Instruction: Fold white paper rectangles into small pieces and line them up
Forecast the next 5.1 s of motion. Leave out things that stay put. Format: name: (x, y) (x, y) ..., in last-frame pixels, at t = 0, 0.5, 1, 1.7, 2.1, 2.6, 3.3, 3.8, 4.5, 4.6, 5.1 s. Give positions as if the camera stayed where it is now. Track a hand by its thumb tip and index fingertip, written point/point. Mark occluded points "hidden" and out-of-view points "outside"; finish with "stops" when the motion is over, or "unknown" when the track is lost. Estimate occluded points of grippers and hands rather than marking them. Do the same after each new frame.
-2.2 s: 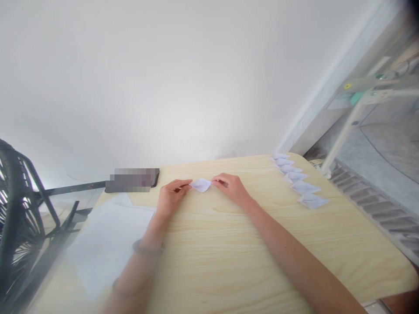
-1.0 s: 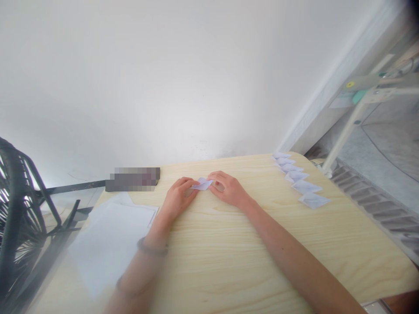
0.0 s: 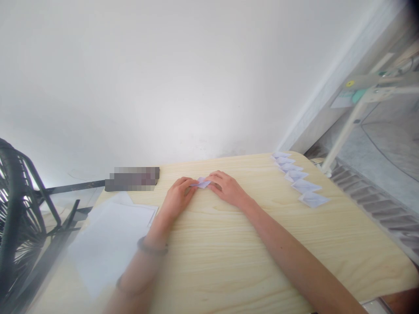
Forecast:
small folded white paper piece: (203, 183) (204, 179) (205, 182) (209, 177) (212, 176) (242, 161) (260, 158) stops
left hand: (196, 188)/(200, 184) (192, 184)/(192, 181) (192, 185)/(194, 185) (194, 187)/(194, 180) (194, 188)/(197, 186) (194, 188)/(198, 186) (194, 188)/(199, 186) (194, 188)/(198, 186) (180, 185)/(184, 177) (153, 184)/(158, 172) (129, 197)/(137, 179)
right hand: (212, 186)/(205, 181) (216, 178)/(212, 174) (216, 177)/(215, 178) (222, 174)/(219, 173) (225, 171)/(220, 172) (252, 154)/(251, 156) (271, 153)/(269, 155) (273, 156)/(271, 154) (209, 185)/(205, 177) (203, 186)/(201, 178) (201, 185)/(198, 180)

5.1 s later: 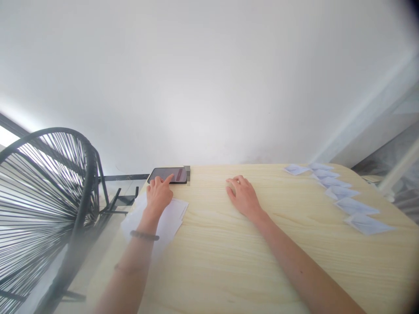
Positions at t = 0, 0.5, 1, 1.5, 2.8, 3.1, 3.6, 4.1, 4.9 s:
white paper rectangle: hidden (168, 217) (167, 217) (168, 212) (225, 195) (231, 184) (235, 188) (230, 197) (232, 192)
left hand: (166, 189)/(173, 175) (181, 214)/(172, 207) (172, 205)/(167, 217) (175, 199)/(172, 205) (219, 189)/(222, 195) (219, 177)/(215, 171) (230, 186)/(232, 185) (221, 179)/(226, 181) (226, 184)/(224, 179)
right hand: (229, 188)/(227, 182) (230, 188)/(227, 182) (230, 189)/(228, 183) (230, 189)/(227, 183) (236, 185)/(234, 187) (247, 178)/(244, 180) (244, 182)/(239, 180) (247, 187)/(235, 184) (241, 186)/(238, 181)

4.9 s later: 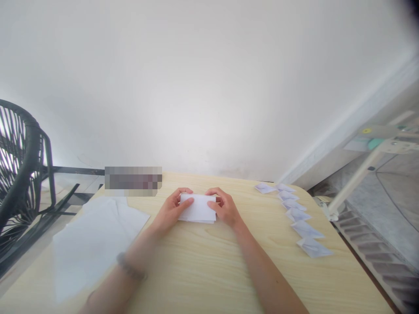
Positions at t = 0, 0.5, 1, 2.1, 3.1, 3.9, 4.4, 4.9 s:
white paper rectangle: (198, 208) (198, 208) (196, 209) (196, 212) (196, 219) stops
left hand: (192, 200)/(193, 193) (193, 199)/(194, 194) (192, 202)/(192, 195) (193, 204)/(193, 197) (196, 205)/(194, 202) (198, 206)/(198, 207) (198, 207)/(199, 208) (196, 206)/(196, 204)
right hand: (209, 203)/(206, 197) (208, 200)/(207, 197) (207, 202)/(206, 199) (207, 206)/(206, 201) (203, 208)/(201, 205) (203, 207)/(201, 208) (204, 209)/(203, 211) (212, 209)/(212, 213)

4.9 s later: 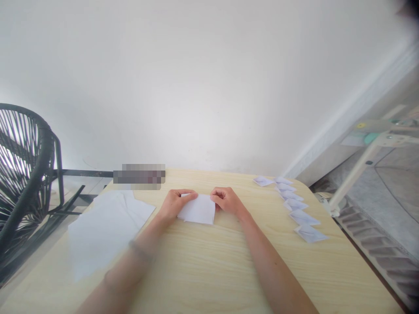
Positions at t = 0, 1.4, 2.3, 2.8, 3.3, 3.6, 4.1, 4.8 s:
white paper rectangle: (197, 209) (205, 211) (211, 206) (207, 210) (216, 201) (207, 210) (203, 213) (202, 211)
left hand: (198, 195)/(198, 195) (200, 197)/(200, 202) (192, 187)/(199, 194) (200, 198)/(201, 203) (196, 193)/(201, 198) (202, 198)/(203, 201) (199, 199)/(200, 204) (197, 197)/(198, 202)
right hand: (213, 199)/(213, 203) (208, 196)/(206, 198) (216, 190)/(214, 193) (211, 194)/(209, 196) (221, 186)/(219, 190) (211, 195)/(208, 198) (216, 198)/(213, 202) (215, 194)/(213, 194)

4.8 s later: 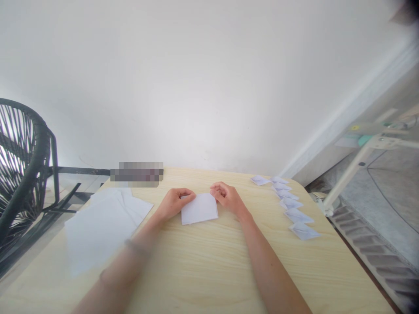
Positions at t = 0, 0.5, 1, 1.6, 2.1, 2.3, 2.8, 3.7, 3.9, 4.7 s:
white paper rectangle: (199, 208) (210, 203) (202, 206) (202, 201) (202, 202) (202, 203) (201, 203) (199, 208) (199, 210) (200, 216)
left hand: (195, 195)/(196, 200) (193, 195)/(195, 202) (198, 196)/(200, 192) (196, 199)/(201, 194) (195, 199)/(201, 190) (195, 198)/(200, 190) (195, 198)/(202, 190) (199, 196)/(198, 194) (198, 197)/(196, 197) (201, 199)/(202, 204)
right hand: (212, 193)/(210, 192) (219, 186)/(217, 190) (212, 191)/(210, 194) (210, 194)/(205, 191) (210, 197)/(202, 195) (209, 197)/(202, 196) (209, 198)/(202, 197) (209, 196)/(206, 201) (207, 198)/(205, 194) (206, 201)/(204, 204)

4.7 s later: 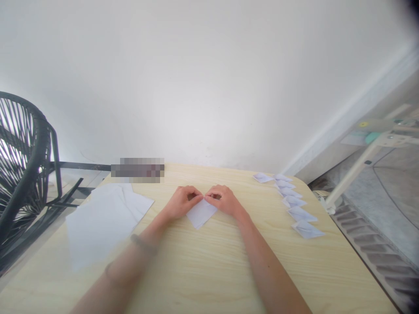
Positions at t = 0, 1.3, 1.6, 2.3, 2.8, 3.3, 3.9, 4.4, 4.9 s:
white paper rectangle: (201, 213) (202, 210) (204, 208) (198, 210) (199, 210) (202, 208) (204, 202) (204, 196) (203, 185)
left hand: (203, 196)/(203, 201) (199, 196)/(198, 202) (197, 193)/(198, 201) (198, 193)/(194, 203) (200, 195)/(196, 204) (198, 193)/(195, 204) (195, 193)/(201, 193) (196, 194)/(200, 191) (195, 194)/(199, 190)
right hand: (208, 198)/(206, 201) (211, 196)/(214, 204) (213, 194)/(216, 202) (216, 195)/(220, 202) (212, 197)/(213, 202) (215, 194)/(217, 201) (215, 187)/(213, 190) (211, 193)/(208, 191) (207, 196)/(205, 195)

